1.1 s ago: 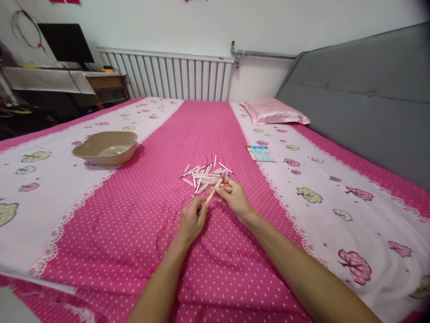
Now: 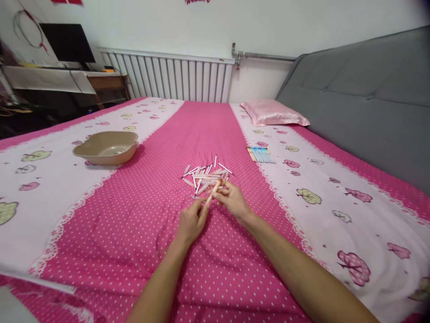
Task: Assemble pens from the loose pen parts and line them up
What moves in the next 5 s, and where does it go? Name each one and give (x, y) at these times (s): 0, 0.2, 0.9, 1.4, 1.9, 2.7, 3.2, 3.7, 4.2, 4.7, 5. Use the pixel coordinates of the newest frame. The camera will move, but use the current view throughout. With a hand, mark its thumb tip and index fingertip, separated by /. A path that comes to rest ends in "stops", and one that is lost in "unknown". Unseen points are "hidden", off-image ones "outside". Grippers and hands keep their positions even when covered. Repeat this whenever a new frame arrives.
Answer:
peach pen: (212, 194) (212, 194) (211, 194) (211, 196) (210, 203) (210, 206) stops
left hand: (208, 205)/(209, 199) (208, 205)/(209, 198) (208, 203)/(212, 208) (211, 205)/(214, 207) (210, 206)/(215, 210) (212, 207)/(214, 212) (210, 206)/(215, 212) (209, 207)/(216, 212) (210, 207)/(215, 213) (212, 208)/(215, 213) (214, 212)/(214, 213)
right hand: (210, 193)/(213, 186) (209, 194)/(212, 187) (209, 194)/(210, 186) (209, 195)/(210, 188) (210, 191)/(207, 185) (207, 198)/(207, 188) (209, 199)/(206, 189) (209, 195)/(205, 188) (207, 197)/(207, 188) (207, 202)/(206, 191) (206, 204)/(206, 192)

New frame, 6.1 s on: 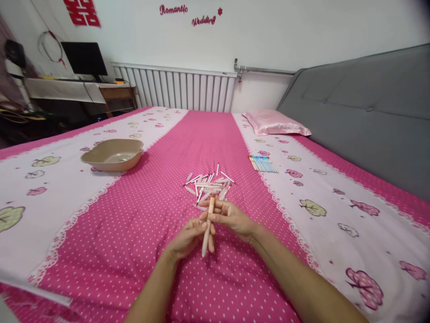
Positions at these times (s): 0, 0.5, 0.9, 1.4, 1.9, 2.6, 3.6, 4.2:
peach pen: (208, 226) (211, 221) (198, 210) (199, 208) (199, 209) (205, 212) (213, 215) (212, 216)
left hand: (209, 223)/(216, 235) (213, 221)/(216, 227) (201, 205)/(206, 210) (202, 206)/(206, 209) (201, 206)/(205, 209) (209, 211)/(211, 214) (218, 218)/(216, 222) (216, 218)/(215, 222)
right hand: (209, 217)/(200, 205) (208, 214)/(202, 203) (225, 196)/(223, 188) (205, 201)/(208, 188) (212, 197)/(211, 186) (219, 192)/(215, 191) (221, 189)/(220, 183) (220, 190)/(219, 184)

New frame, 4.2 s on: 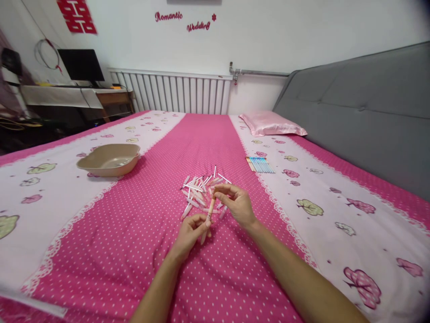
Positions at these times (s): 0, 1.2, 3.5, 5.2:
peach pen: (208, 220) (188, 208) (273, 161) (270, 162)
small orange-brown pen cap: (214, 196) (177, 187) (269, 152) (266, 155)
left hand: (213, 221)/(212, 225) (195, 209)/(190, 208) unknown
right hand: (215, 193)/(214, 187) (194, 233)/(199, 227) (280, 170)/(278, 170) (278, 167)/(276, 168)

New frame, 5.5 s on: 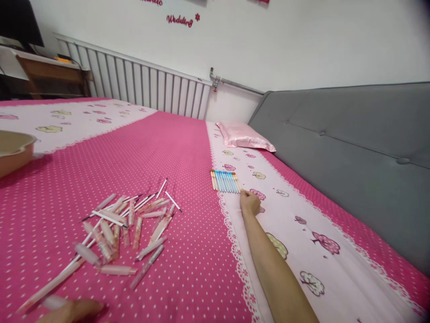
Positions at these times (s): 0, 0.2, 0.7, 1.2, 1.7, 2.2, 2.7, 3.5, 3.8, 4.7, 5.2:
right hand: (244, 190)/(242, 192) (245, 191)/(242, 193) (252, 205)/(267, 201) (245, 277)/(257, 244) outside/(267, 299) outside/(264, 292) outside/(265, 293) outside/(266, 291) outside/(266, 291) outside/(266, 292) outside/(265, 293)

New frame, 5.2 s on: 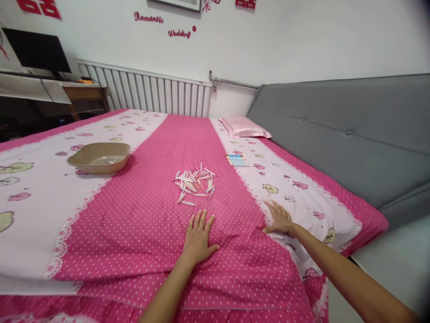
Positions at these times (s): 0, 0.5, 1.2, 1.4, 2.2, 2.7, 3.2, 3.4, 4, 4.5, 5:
pile of loose pen parts: (196, 183) (196, 183) (197, 179) (202, 176) (210, 167) (207, 166) (209, 163) stops
translucent pen barrel: hidden hidden hidden hidden (218, 163) (218, 163) (221, 174) (221, 178) (219, 165) (217, 170) (217, 170)

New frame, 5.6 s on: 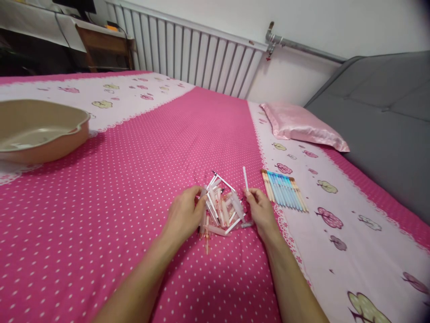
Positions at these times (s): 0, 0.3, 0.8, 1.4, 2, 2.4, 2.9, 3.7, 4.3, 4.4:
white pen refill: (246, 179) (255, 176) (269, 173) (258, 179) (247, 184) (250, 185) (227, 193) (191, 175) stops
translucent pen barrel: (204, 193) (205, 193) (214, 196) (225, 205) (228, 203) (227, 206) (222, 206) (195, 214) stops
left hand: (204, 196)/(206, 201) (206, 196)/(207, 201) (217, 201)/(217, 203) (227, 209)/(225, 214) (228, 211)/(227, 216) (229, 211)/(230, 216) (227, 206)/(232, 205) (197, 184)/(200, 183) (197, 184)/(198, 187) (197, 184)/(198, 187)
right hand: (247, 191)/(244, 193) (250, 186)/(249, 186) (258, 183)/(260, 181) (246, 192)/(284, 160) (240, 196)/(259, 164) (246, 192)/(265, 164) (238, 197)/(235, 177) (206, 230)/(200, 218) (230, 216)/(224, 212) (233, 213)/(226, 208)

